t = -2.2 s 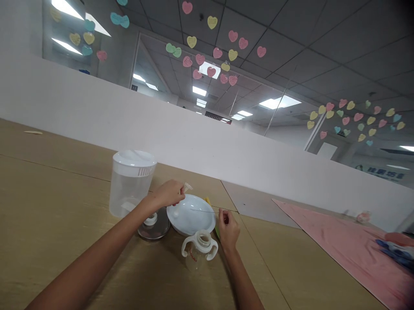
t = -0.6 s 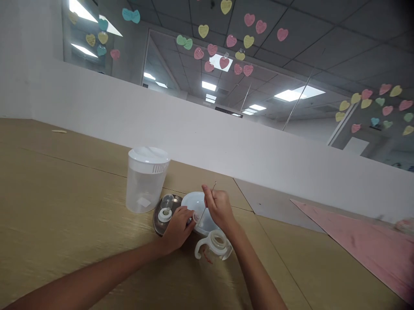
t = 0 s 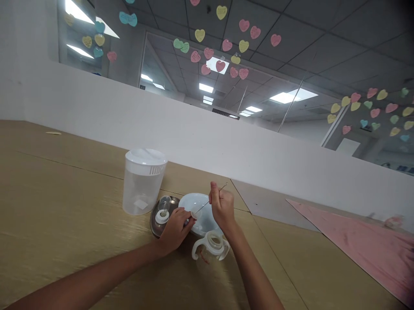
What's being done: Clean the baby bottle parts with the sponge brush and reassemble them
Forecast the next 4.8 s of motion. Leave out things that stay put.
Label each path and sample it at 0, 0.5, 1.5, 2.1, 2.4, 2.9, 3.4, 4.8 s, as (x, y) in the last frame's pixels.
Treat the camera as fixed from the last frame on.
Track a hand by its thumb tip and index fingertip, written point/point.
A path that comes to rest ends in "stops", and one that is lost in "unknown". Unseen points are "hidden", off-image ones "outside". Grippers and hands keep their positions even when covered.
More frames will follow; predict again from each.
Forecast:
right hand: (212, 183)/(210, 206) (204, 189)/(203, 207) (207, 188)/(206, 205) (211, 185)/(209, 206) (210, 184)/(209, 206) (209, 185)/(207, 205) (210, 183)/(210, 205) (207, 185)/(208, 207)

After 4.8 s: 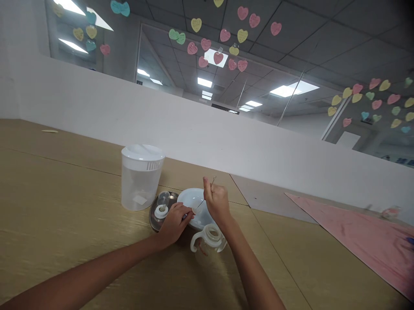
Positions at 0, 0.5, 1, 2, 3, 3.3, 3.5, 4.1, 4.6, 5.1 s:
right hand: (204, 179)/(205, 201) (199, 184)/(195, 189) (198, 188)/(197, 191) (194, 189)/(195, 200) (189, 189)/(195, 214) (191, 188)/(195, 212) (189, 190)/(193, 214) (187, 198)/(192, 214) (187, 202)/(187, 209) (194, 192)/(199, 207)

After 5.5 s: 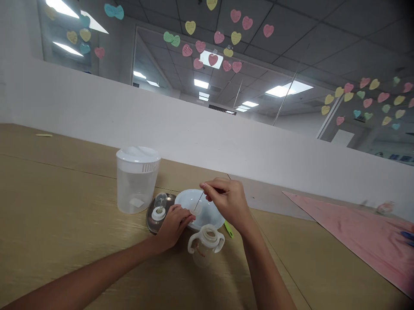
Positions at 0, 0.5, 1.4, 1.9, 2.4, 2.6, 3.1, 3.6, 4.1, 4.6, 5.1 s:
thin wire cleaning brush: (199, 200) (204, 189) (208, 206) hidden hidden hidden (196, 211) stops
clear silicone nipple: (193, 213) (193, 210) (191, 210) (193, 207) (196, 203) (199, 214) (195, 207) (204, 197) (203, 200) (210, 216) (208, 225)
white screw collar ring: (158, 213) (158, 213) (158, 213) (158, 213) (158, 213) (158, 213) (158, 213) (158, 213) (158, 213) (158, 213) (168, 213)
left hand: (192, 215)/(194, 222) (193, 215)/(194, 224) (192, 215)/(194, 225) (192, 214)/(193, 225) (192, 216)/(196, 223) (193, 216)/(195, 224) (193, 217)/(191, 227) (192, 216)/(193, 227) (192, 216)/(193, 227) (191, 217)/(193, 224) (164, 208)/(168, 205)
right hand: (202, 184)/(202, 195) (224, 170)/(220, 174) (224, 200)/(226, 200) (192, 215)/(189, 214) (197, 207)/(195, 210) (203, 218)/(202, 221) (196, 205)/(192, 209) (209, 202)/(202, 207) (208, 205)/(203, 211) (214, 234)/(206, 223) (213, 234)/(202, 223)

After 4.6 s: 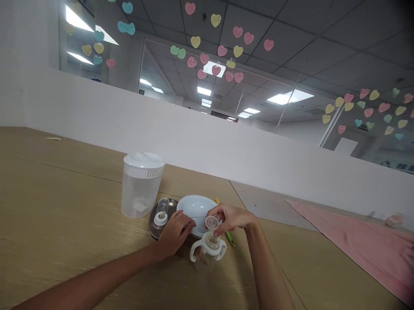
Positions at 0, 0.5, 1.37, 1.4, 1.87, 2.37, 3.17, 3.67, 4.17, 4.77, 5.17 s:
clear silicone nipple: (212, 223) (209, 232) (184, 219) (184, 219) (186, 228) (187, 225) (180, 220) (203, 198) (228, 215) (213, 231) (211, 232)
white screw collar ring: (161, 218) (171, 218) (189, 218) (189, 218) (192, 227) (195, 224) (187, 218) (213, 201) (227, 225) (209, 238) (209, 237)
left hand: (193, 223)/(194, 230) (166, 213)/(171, 210) (177, 226)/(183, 227) (177, 225)/(183, 226) (177, 229)/(179, 229) (179, 230)/(180, 227) (180, 224)/(172, 229) (191, 240)/(189, 219) (197, 255)/(197, 252) (198, 253)/(192, 261) (197, 253)/(193, 262)
right hand: (216, 241)/(208, 229) (214, 241)/(204, 229) (190, 231)/(182, 210) (188, 232)/(180, 211) (195, 242)/(180, 220) (198, 240)/(183, 217) (187, 234)/(180, 213) (209, 207)/(210, 199) (226, 225)/(230, 221) (219, 239)/(214, 233) (214, 241)/(214, 230)

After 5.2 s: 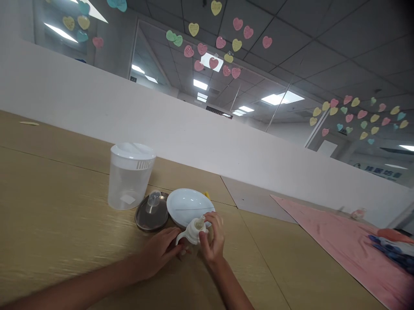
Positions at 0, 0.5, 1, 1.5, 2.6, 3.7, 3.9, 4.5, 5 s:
left hand: (185, 243)/(181, 250) (185, 244)/(181, 252) (185, 244)/(181, 251) (184, 244)/(179, 250) (183, 243)/(179, 249) (183, 247)/(188, 235) (181, 248)/(187, 239) (182, 246)/(187, 236) (182, 249)/(184, 238)
right hand: (202, 231)/(202, 221) (204, 227)/(193, 220) (204, 224)/(198, 218) (209, 230)/(205, 233) (199, 232)/(202, 214) (193, 233)/(191, 223) (190, 231)/(195, 226) (193, 233)/(193, 220) (191, 232)/(194, 228)

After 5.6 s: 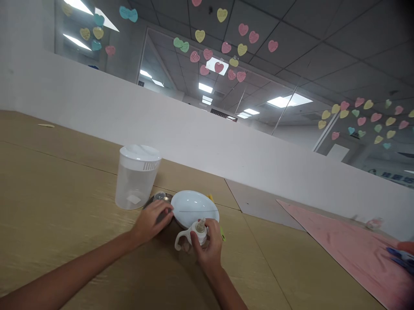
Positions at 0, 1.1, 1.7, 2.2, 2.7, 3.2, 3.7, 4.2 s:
clear dome bottle cap: (159, 197) (175, 207) (186, 220) (187, 223) (194, 225) (199, 223) stops
left hand: (170, 213)/(172, 212) (171, 215)/(172, 203) (175, 230)/(176, 228) (175, 231)/(176, 231) (179, 238)/(185, 232) (182, 244)/(193, 227) (182, 242)/(189, 221) (184, 242)/(186, 217)
right hand: (193, 232)/(199, 226) (191, 232)/(202, 217) (192, 236)/(198, 220) (190, 236)/(195, 222) (189, 235)/(194, 224) (186, 235)/(195, 217) (197, 233)/(201, 215) (194, 233)/(197, 216)

